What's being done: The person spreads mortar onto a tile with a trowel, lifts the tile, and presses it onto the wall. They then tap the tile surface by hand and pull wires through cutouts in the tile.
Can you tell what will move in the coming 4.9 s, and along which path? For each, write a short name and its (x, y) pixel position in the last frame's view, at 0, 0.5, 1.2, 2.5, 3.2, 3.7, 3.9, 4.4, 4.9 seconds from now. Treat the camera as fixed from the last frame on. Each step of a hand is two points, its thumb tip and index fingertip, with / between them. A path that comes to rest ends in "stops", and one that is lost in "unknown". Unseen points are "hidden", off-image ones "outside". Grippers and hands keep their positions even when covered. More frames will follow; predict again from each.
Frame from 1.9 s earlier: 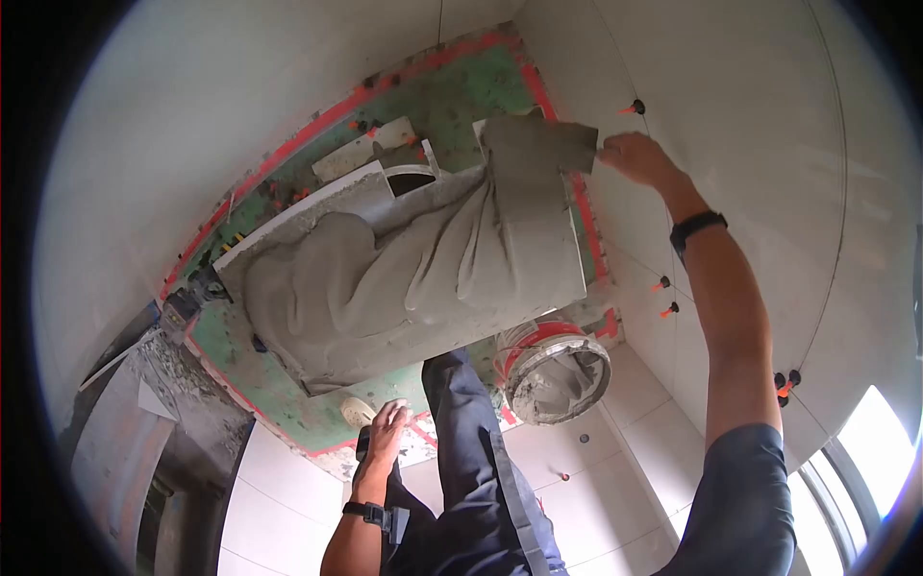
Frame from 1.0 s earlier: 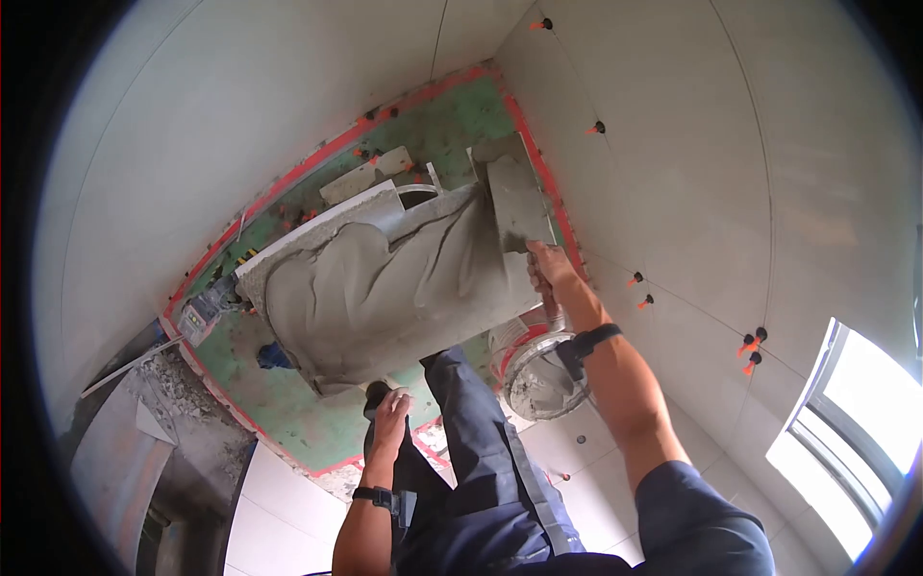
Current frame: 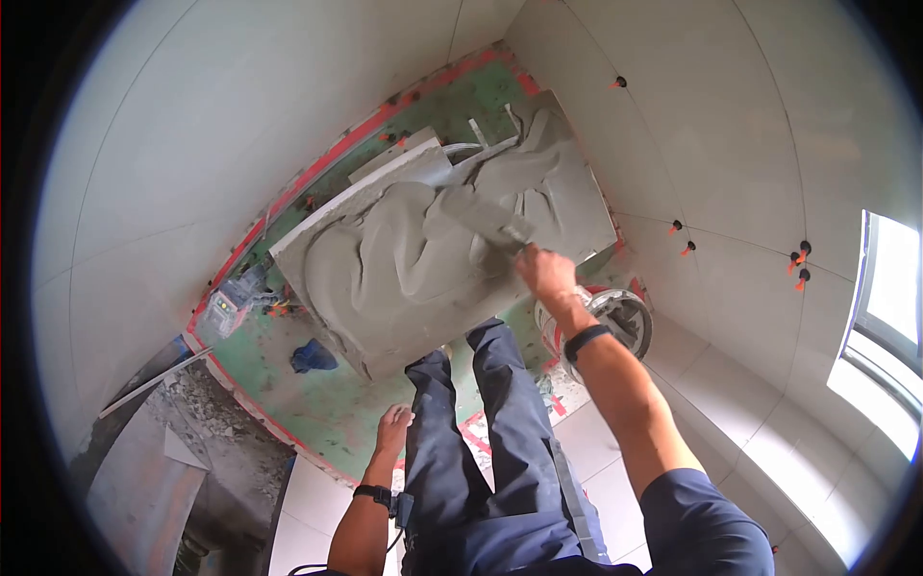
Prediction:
steel trowel with red handle: (505, 233) (497, 231) (517, 287) (573, 322) (581, 256) (461, 332) (491, 315) (440, 252) (378, 312)
left hand: (408, 411)/(409, 407) (418, 408)/(420, 403) (405, 408)/(407, 404) (487, 385)/(485, 379) (456, 394)/(455, 389) (403, 399)/(406, 391) (366, 408)/(368, 402) (351, 416)/(354, 410) (353, 410)/(358, 406)
right hand: (518, 256)/(532, 254) (504, 246)/(507, 262) (536, 309)/(544, 307) (579, 344)/(575, 354) (590, 278)/(594, 283) (479, 353)/(484, 354) (497, 339)/(500, 347) (450, 277)/(466, 281) (389, 328)/(394, 341)

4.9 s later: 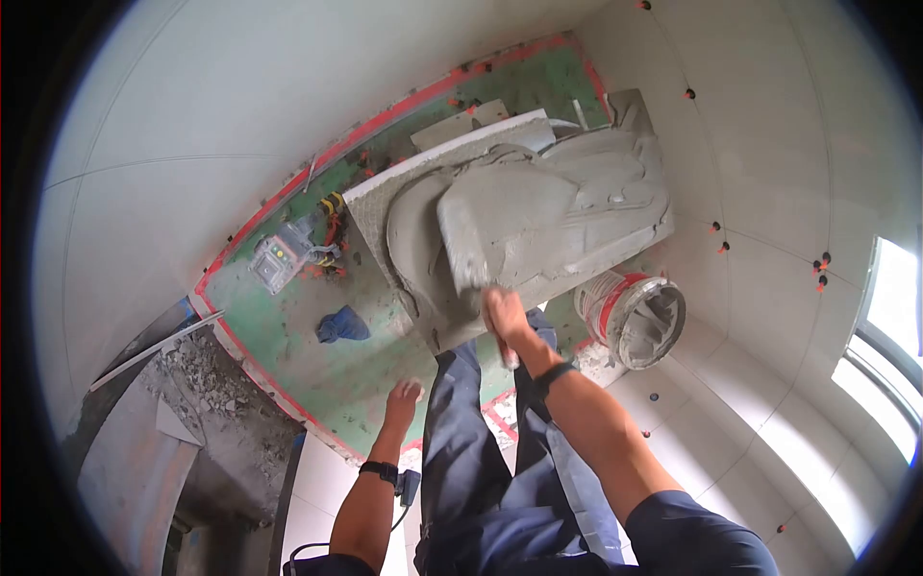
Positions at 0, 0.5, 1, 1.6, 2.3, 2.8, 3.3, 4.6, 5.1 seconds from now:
steel trowel with red handle: (472, 274) (533, 229) (588, 193) (547, 89) (428, 136) (479, 201) (471, 247) (371, 273) (401, 306)
left hand: (417, 382)/(419, 377) (409, 383)/(412, 380) (450, 366)/(449, 363) (525, 355)/(521, 353) (532, 380)/(528, 375) (510, 387)/(507, 380) (454, 414)/(453, 407) (448, 431)/(452, 424) (451, 428)/(454, 420)
right hand: (486, 291)/(484, 306) (553, 244)/(558, 249) (613, 204)/(621, 203) (572, 86)/(577, 86) (446, 113)/(455, 110) (501, 202)/(515, 214) (496, 248)/(506, 233) (388, 281)/(406, 289) (421, 313)/(435, 300)

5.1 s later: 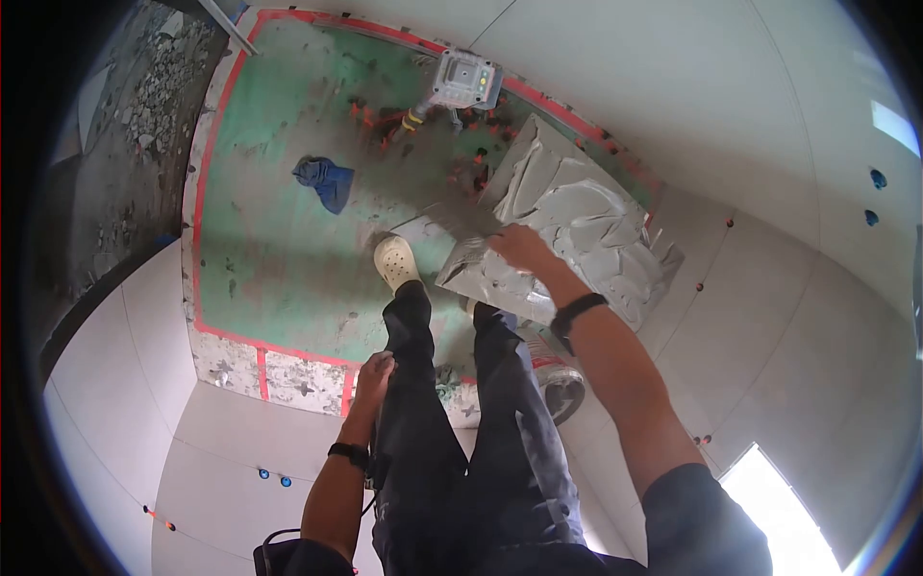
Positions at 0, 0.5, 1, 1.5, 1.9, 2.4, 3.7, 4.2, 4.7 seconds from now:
steel trowel with red handle: (473, 223) (493, 261) (518, 296) (583, 212) (540, 266) (530, 300) (543, 262) (580, 297) (581, 244)
right hand: (490, 245)/(502, 247) (510, 284)/(521, 283) (535, 323)/(546, 317) (592, 235)/(597, 244) (550, 282)/(549, 298) (542, 324)/(551, 319) (541, 291)/(545, 298) (576, 321)/(578, 326) (581, 262)/(568, 272)

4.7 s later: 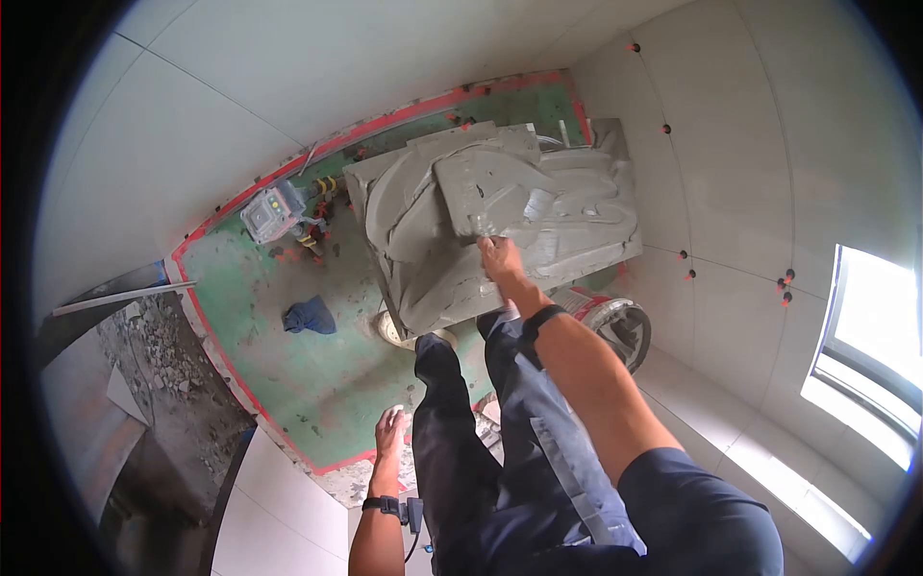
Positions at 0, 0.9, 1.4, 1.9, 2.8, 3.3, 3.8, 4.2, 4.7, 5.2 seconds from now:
steel trowel with red handle: (469, 219) (576, 143) (586, 159) (533, 215) (571, 232) (642, 162) (644, 178) (652, 141) (658, 193) (637, 244)
left hand: (399, 409)/(400, 405) (483, 352)/(480, 350) (512, 331)/(509, 331) (514, 339)/(507, 338) (387, 400)/(387, 399) (549, 322)/(542, 321) (526, 329)/(517, 327) (538, 333)/(531, 333) (551, 315)/(542, 315) (546, 325)/(536, 324)
right hand: (481, 234)/(482, 249) (599, 149)/(600, 149) (610, 169)/(612, 172) (550, 236)/(555, 241) (586, 248)/(586, 264) (648, 171)/(647, 182) (662, 199)/(667, 198) (668, 155)/(673, 155) (671, 203)/(675, 216) (647, 260)/(643, 275)

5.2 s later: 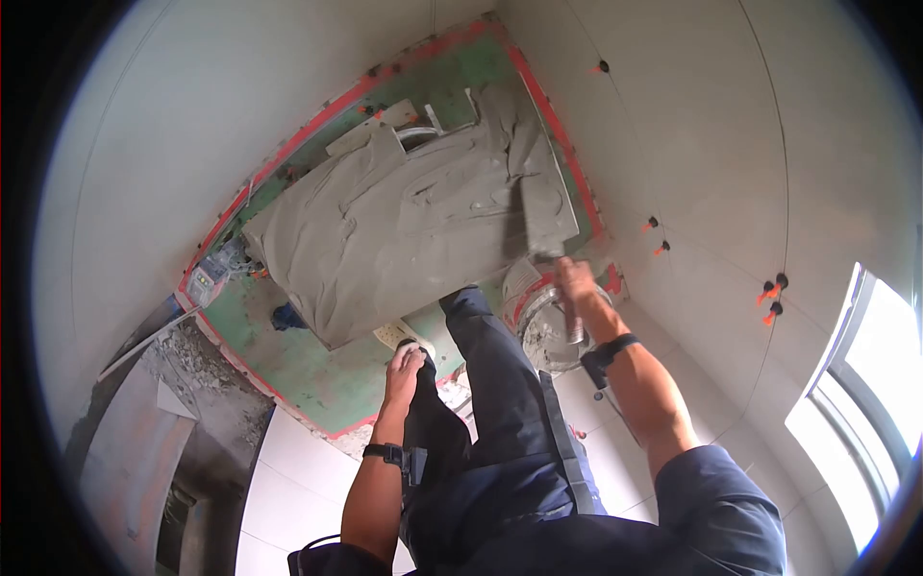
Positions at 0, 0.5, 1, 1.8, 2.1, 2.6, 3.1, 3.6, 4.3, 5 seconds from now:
steel trowel with red handle: (545, 238) (538, 273) (423, 282) (323, 245) (296, 264) (316, 250) (334, 278) (374, 301) (397, 327) (505, 293)
left hand: (417, 351)/(418, 344) (387, 376)/(389, 367) (309, 399)/(313, 394) (319, 402)/(324, 395) (320, 405)/(325, 399) (321, 399)/(325, 392) (320, 402)/(325, 396) (320, 393)/(325, 386) (332, 400)/(336, 393) (360, 397)/(362, 389)
right hand: (558, 258)/(555, 277) (542, 295)/(532, 311) (410, 322)/(430, 322) (300, 280)/(306, 294) (277, 301)/(285, 314) (291, 290)/(310, 287) (318, 310)/(321, 325) (365, 337)/(374, 346) (395, 371)/(410, 370) (514, 327)/(509, 340)

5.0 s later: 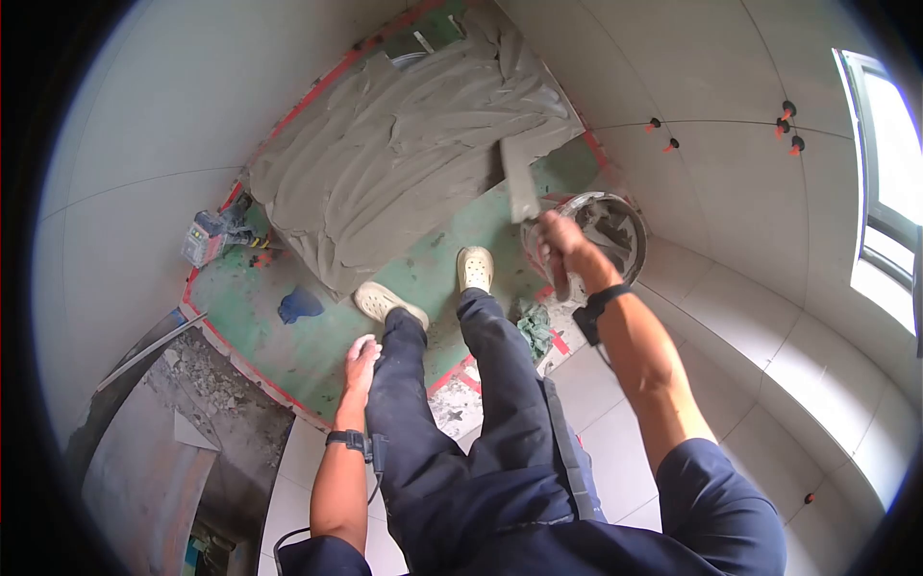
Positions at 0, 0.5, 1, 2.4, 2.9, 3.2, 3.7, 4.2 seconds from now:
steel trowel with red handle: (524, 204) (394, 300) (386, 306) (552, 183) (613, 284) (580, 297) stops
left hand: (373, 342)/(375, 336) (370, 396)/(371, 388) (333, 418)/(335, 414) (480, 326)/(478, 321) (411, 345)/(411, 340) (338, 327)/(341, 328) (312, 280)/(321, 294) (292, 259)/(306, 265)
right hand: (540, 216)/(538, 232) (397, 323)/(402, 338) (380, 336)/(398, 334) (556, 194)/(552, 204) (611, 323)/(622, 318) (590, 347)/(594, 323) (583, 109)/(597, 106) (543, 62)/(548, 56)

